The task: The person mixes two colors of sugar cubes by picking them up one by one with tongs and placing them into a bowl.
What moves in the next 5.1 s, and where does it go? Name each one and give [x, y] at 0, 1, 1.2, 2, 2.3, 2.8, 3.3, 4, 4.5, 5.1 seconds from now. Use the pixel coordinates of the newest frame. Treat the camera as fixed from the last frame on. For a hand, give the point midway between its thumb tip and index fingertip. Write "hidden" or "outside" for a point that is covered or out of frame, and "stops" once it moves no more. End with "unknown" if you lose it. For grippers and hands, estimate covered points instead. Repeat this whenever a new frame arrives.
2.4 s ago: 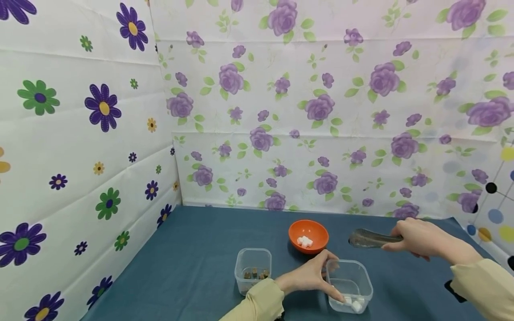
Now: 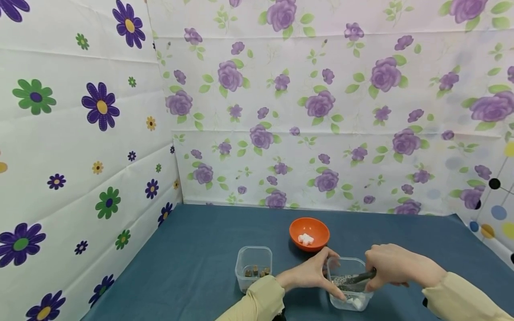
metal tongs: [359, 279] [359, 277] [363, 272] [379, 257] [383, 247] [372, 233] [357, 229] [348, 231] [356, 228] [374, 237]
white sugar cube: hidden hidden hidden [345, 258] [348, 247] [340, 233] [328, 232] [323, 236] [309, 239] [309, 239]
right hand: [366, 285] [365, 275] [370, 273] [391, 263] [391, 255] [377, 241] [365, 234] [353, 235] [359, 233] [378, 246]

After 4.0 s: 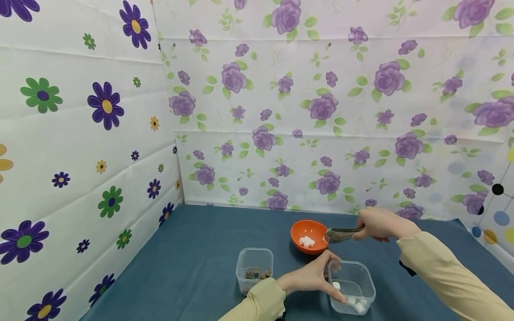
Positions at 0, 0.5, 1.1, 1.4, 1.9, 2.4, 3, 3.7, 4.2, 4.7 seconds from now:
metal tongs: [350, 234] [358, 231] [376, 240] [379, 255] [365, 273] [358, 275] [358, 277] [373, 270] [384, 256] [374, 239]
white sugar cube: [324, 239] [310, 241] stops
white sugar cube: [337, 285] [337, 285] [337, 285] [337, 285] [337, 285] hidden hidden [344, 273] [353, 258] [344, 240]
right hand: [355, 238] [362, 237] [381, 249] [381, 263] [372, 274] [365, 278] [363, 276] [381, 272] [388, 264] [378, 247]

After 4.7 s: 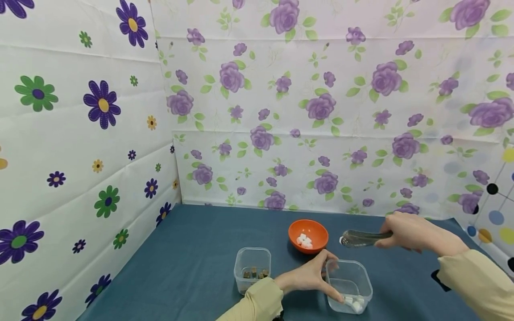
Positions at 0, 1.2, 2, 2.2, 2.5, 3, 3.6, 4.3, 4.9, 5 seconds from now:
metal tongs: [371, 238] [347, 231] [365, 233] [371, 235] [378, 238] [384, 245] [378, 263] [366, 275] [355, 281] [356, 281]
white sugar cube: [341, 240] [313, 243] stops
right hand: [375, 246] [350, 236] [368, 240] [373, 243] [380, 246] [386, 253] [384, 268] [374, 278] [361, 282] [360, 280]

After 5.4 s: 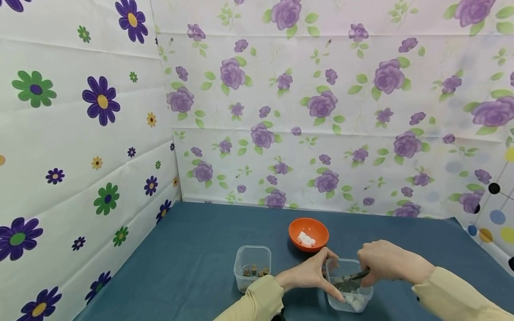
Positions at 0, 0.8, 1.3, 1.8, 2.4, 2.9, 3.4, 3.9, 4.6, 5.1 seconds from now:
metal tongs: [356, 279] [373, 263] [375, 246] [363, 233] [344, 228] [338, 231] [343, 228] [362, 228] [379, 242] [374, 259]
white sugar cube: hidden [347, 267] [348, 248] [339, 235] [324, 231] [313, 242] [313, 242] [313, 242] hidden hidden
right hand: [361, 275] [380, 266] [379, 253] [367, 239] [349, 232] [341, 235] [349, 233] [367, 235] [386, 249] [384, 262]

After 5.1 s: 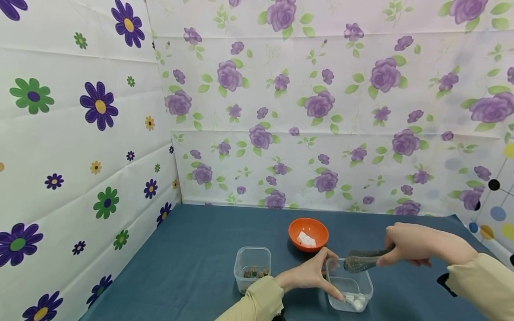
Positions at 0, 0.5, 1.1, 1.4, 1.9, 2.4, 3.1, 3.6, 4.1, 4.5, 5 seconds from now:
metal tongs: [373, 258] [363, 272] [360, 279] [361, 281] [362, 281] [370, 268] [375, 245] [362, 234] [346, 228] [338, 229] [335, 231]
white sugar cube: [349, 297] [349, 297] hidden hidden hidden [349, 275] [351, 248] [340, 237] [326, 231] [320, 233] [318, 237]
right hand: [383, 261] [372, 275] [366, 280] [367, 282] [368, 281] [379, 273] [383, 253] [369, 240] [353, 233] [343, 233] [339, 235]

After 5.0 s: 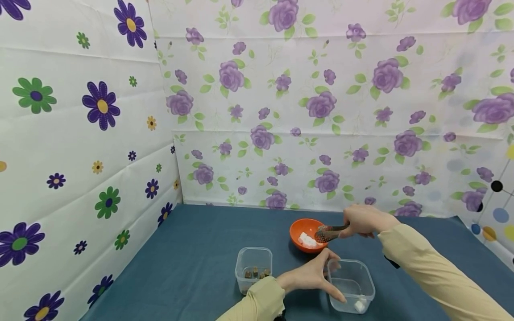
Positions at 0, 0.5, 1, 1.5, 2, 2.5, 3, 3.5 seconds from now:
metal tongs: [337, 232] [342, 228] [366, 231] [378, 237] [376, 247] [364, 266] [363, 274] [366, 277]
right hand: [341, 235] [346, 232] [371, 235] [384, 241] [385, 250] [372, 266] [368, 271] [370, 271]

